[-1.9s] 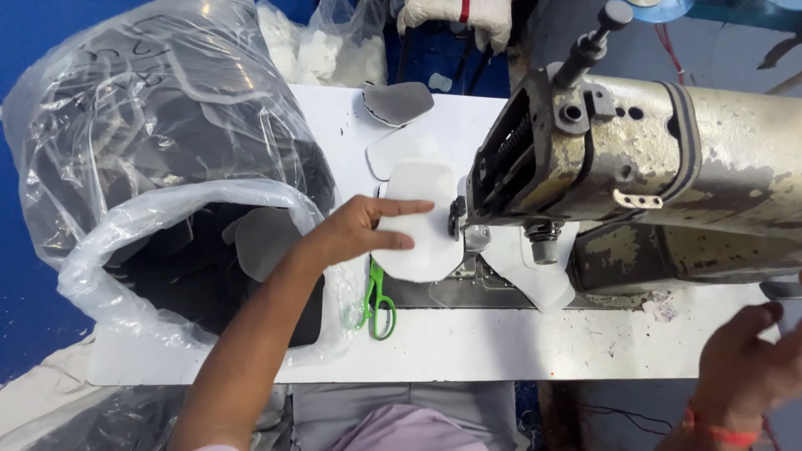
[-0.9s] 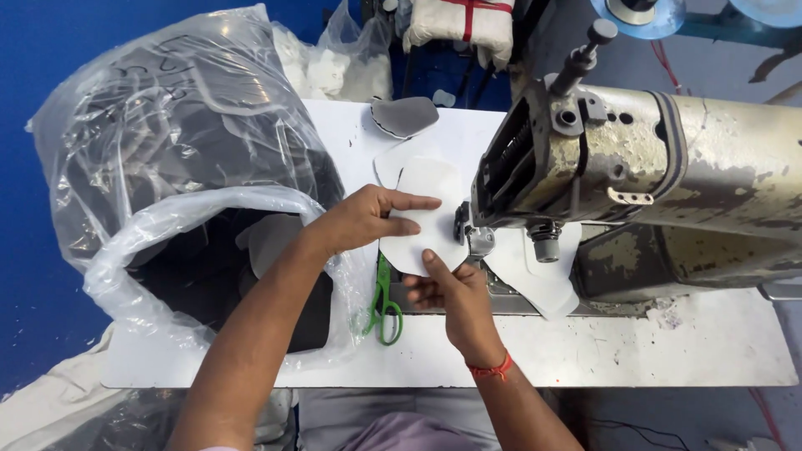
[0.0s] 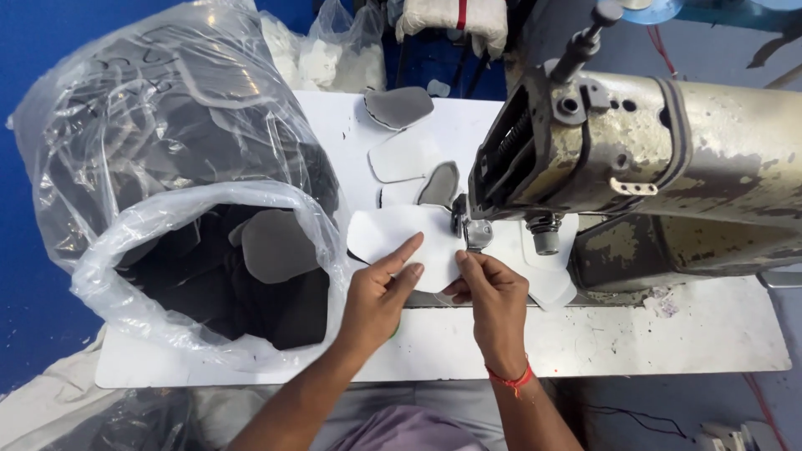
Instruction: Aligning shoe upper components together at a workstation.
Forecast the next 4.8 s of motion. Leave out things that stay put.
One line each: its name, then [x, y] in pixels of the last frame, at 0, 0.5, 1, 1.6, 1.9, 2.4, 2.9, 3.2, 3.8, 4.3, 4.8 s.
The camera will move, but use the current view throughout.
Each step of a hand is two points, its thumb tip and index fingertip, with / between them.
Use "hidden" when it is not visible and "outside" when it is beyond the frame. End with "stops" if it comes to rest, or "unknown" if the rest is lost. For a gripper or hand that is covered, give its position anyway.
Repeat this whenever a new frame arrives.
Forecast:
white and grey layered shoe piece: [405, 247] [410, 232] [412, 260] [432, 261] [429, 223] [414, 243] stops
white shoe lining piece: [549, 248] [549, 248] [549, 248] [549, 248] [549, 248] [521, 241] [571, 299] [533, 359] [447, 405] [487, 343] [512, 379]
grey and black foam piece: [278, 246] [278, 246] [278, 246] [278, 246] [278, 246] [278, 246] [272, 263] [275, 266] [461, 353] [351, 307] [432, 342]
left hand: [420, 269]/[421, 238] [381, 237]/[380, 211] [407, 299]/[411, 274] [445, 303]/[450, 273] [399, 262]/[417, 227] [363, 320]/[366, 303] [278, 279]/[234, 246] [259, 282]/[254, 270] [429, 328]/[439, 305] [331, 290]/[342, 274] [428, 314]/[441, 302]
right hand: [463, 254]/[450, 261] [442, 254]/[434, 270] [459, 255]/[448, 257] [758, 319]/[784, 287] [741, 283]/[753, 271] [516, 224]/[548, 225] [611, 285]/[618, 247] [563, 321]/[545, 316] [493, 323]/[478, 339] [530, 322]/[523, 309] [542, 356]/[555, 328]

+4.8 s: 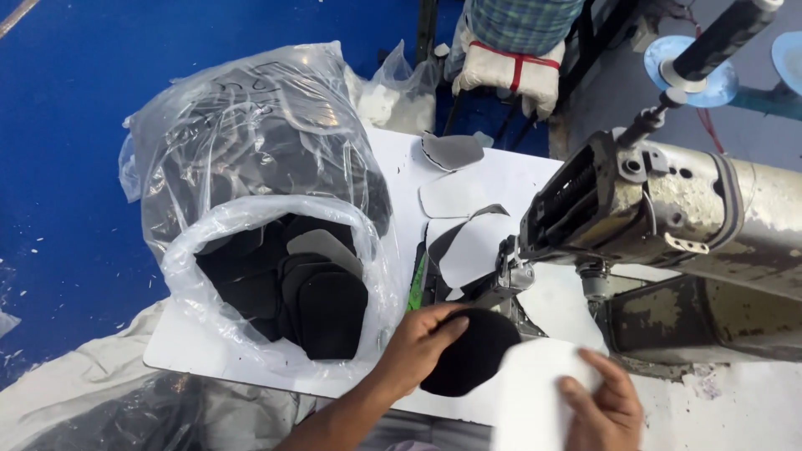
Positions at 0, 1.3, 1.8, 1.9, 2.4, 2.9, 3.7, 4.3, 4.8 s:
white shoe lining piece: [541, 398] [390, 279] [475, 352] [480, 353] [492, 351] [488, 348] [466, 262] [471, 238] [480, 240]
grey and black foam piece: [469, 351] [414, 215] [494, 296] [499, 297] [499, 296] hidden hidden hidden hidden
left hand: [466, 325]/[477, 317] [361, 244]/[365, 225] [465, 324]/[469, 285] [470, 324]/[473, 286] [481, 328]/[479, 293] [451, 347]/[459, 267] [464, 291]/[465, 258] [460, 266]/[477, 234] [467, 262]/[486, 231]
right hand: [568, 384]/[583, 358] [755, 397]/[648, 323] [518, 344]/[537, 303] [519, 341]/[532, 310] [531, 341]/[543, 308] [523, 338]/[531, 314] [507, 289]/[506, 277] [766, 355]/[775, 328] [771, 358]/outside

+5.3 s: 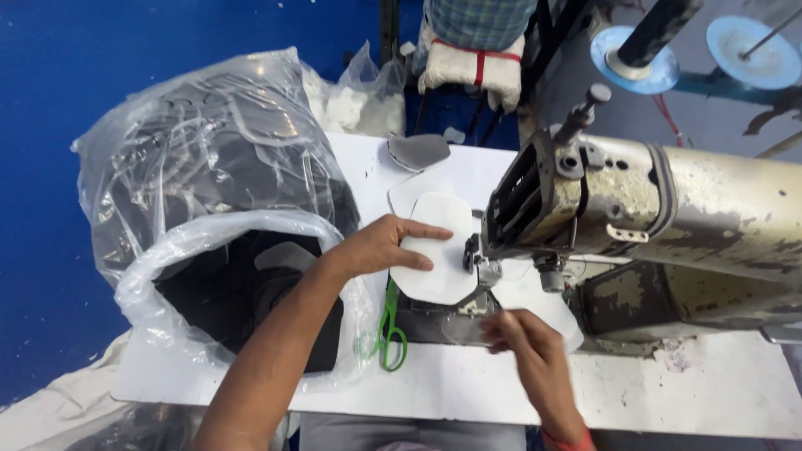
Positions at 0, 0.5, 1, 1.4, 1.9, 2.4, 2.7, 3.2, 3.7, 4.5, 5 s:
white shoe lining piece: [437, 248] [435, 245] [430, 249] [420, 268] [421, 266] [420, 264] [433, 293] [439, 290] [441, 255] stops
left hand: [432, 272]/[451, 237] [433, 267]/[450, 236] [426, 266]/[439, 251] [428, 285]/[436, 265] [437, 286]/[436, 258] [405, 282]/[402, 262] [431, 328]/[438, 308] [448, 328]/[452, 302] [422, 263]/[441, 246] [417, 294]/[413, 266] [378, 332]/[378, 312]
right hand: [510, 317]/[490, 322] [446, 279]/[430, 299] [447, 281]/[436, 298] [462, 285]/[450, 299] [451, 287]/[441, 305] [460, 281]/[450, 292] [476, 289]/[465, 291] [763, 363]/[774, 335] [748, 346]/[776, 326] [538, 288]/[548, 278] [523, 276]/[544, 264]

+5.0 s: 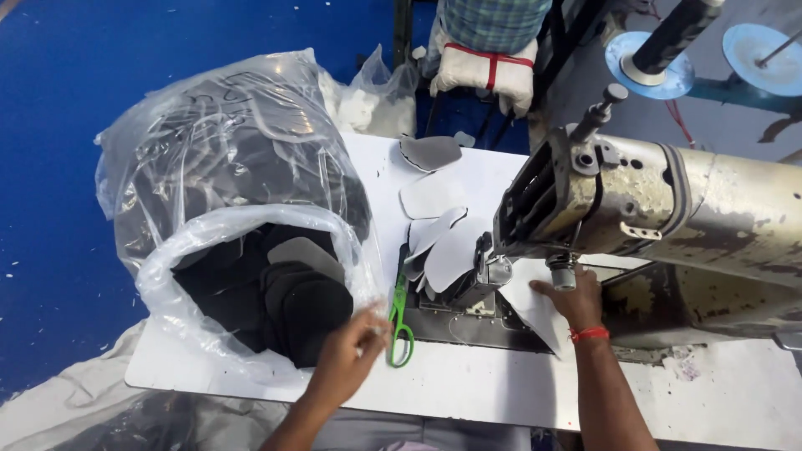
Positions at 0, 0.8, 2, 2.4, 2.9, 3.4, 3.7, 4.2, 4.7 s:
white shoe lining piece: [536, 301] [554, 318] [523, 376] [604, 369] [607, 373] [601, 373] [525, 382] [526, 385] [526, 389]
grey and black foam piece: [316, 319] [316, 319] [286, 291] [333, 311] [398, 294] [375, 301] [464, 356] [465, 365] [416, 321]
left hand: [386, 338]/[387, 318] [316, 291]/[289, 265] [282, 288]/[279, 274] [336, 317]/[332, 288] [366, 313]/[389, 271] [355, 300]/[356, 265] [442, 348]/[449, 328] [449, 347]/[457, 342] [401, 298]/[410, 287]
right hand: [532, 286]/[553, 275] [596, 299]/[597, 288] [544, 350]/[535, 345] [640, 384]/[637, 364] [667, 377]/[646, 366] [654, 353]/[626, 354] [537, 371]/[528, 358] [486, 377]/[483, 366] [547, 371]/[567, 334]

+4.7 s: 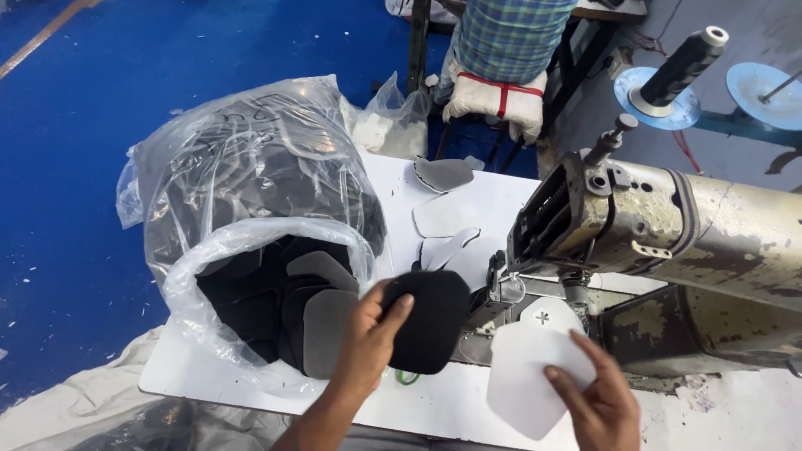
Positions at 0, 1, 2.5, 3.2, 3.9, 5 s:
white shoe lining piece: [535, 376] [503, 355] [469, 345] [444, 293] [449, 253] [451, 248]
grey and black foam piece: [426, 321] [499, 302] hidden [415, 252] hidden hidden
left hand: [411, 299]/[419, 289] [492, 337]/[499, 318] [446, 334]/[426, 254] [450, 320]/[444, 285] [447, 281]/[455, 246] [444, 263]/[460, 241]
right hand: [551, 377]/[570, 341] [518, 354]/[550, 321] [510, 358]/[522, 326] [489, 315]/[489, 299] [593, 319]/[595, 301] [460, 286]/[449, 301]

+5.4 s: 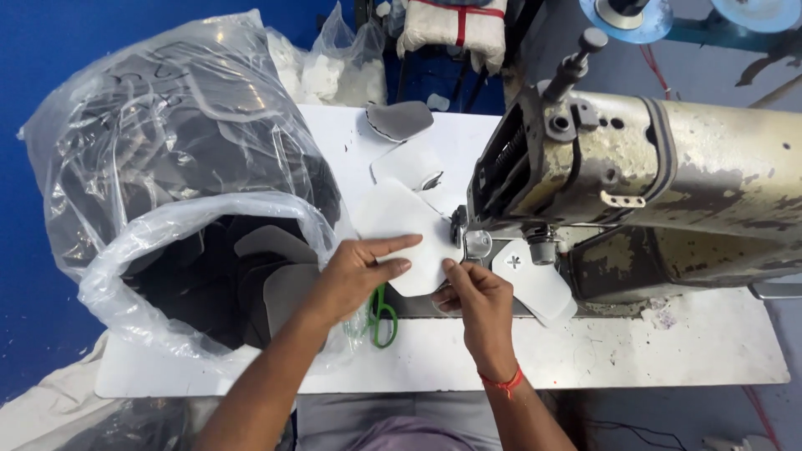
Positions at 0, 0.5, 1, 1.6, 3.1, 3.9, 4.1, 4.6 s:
white shoe lining piece: [407, 238] [409, 255] [414, 244] [427, 266] [446, 247] stops
white shoe lining piece: [531, 278] [531, 278] [531, 278] [531, 278] [487, 334] [461, 354] [453, 366] [457, 367]
grey and black foam piece: [291, 301] [291, 301] [291, 301] [291, 301] [291, 301] [302, 321] [308, 321] [309, 313]
left hand: [410, 270]/[422, 245] [428, 280]/[422, 246] [397, 269]/[392, 250] [441, 314]/[445, 279] [470, 338]/[467, 310] [301, 322]/[272, 282] [303, 323]/[279, 286] [300, 312]/[286, 299]
right hand: [451, 264]/[442, 281] [455, 271]/[443, 289] [459, 266]/[452, 278] [703, 299]/[709, 280] [512, 349]/[541, 306] [484, 350]/[479, 337] [475, 357]/[469, 346] [471, 360]/[467, 350]

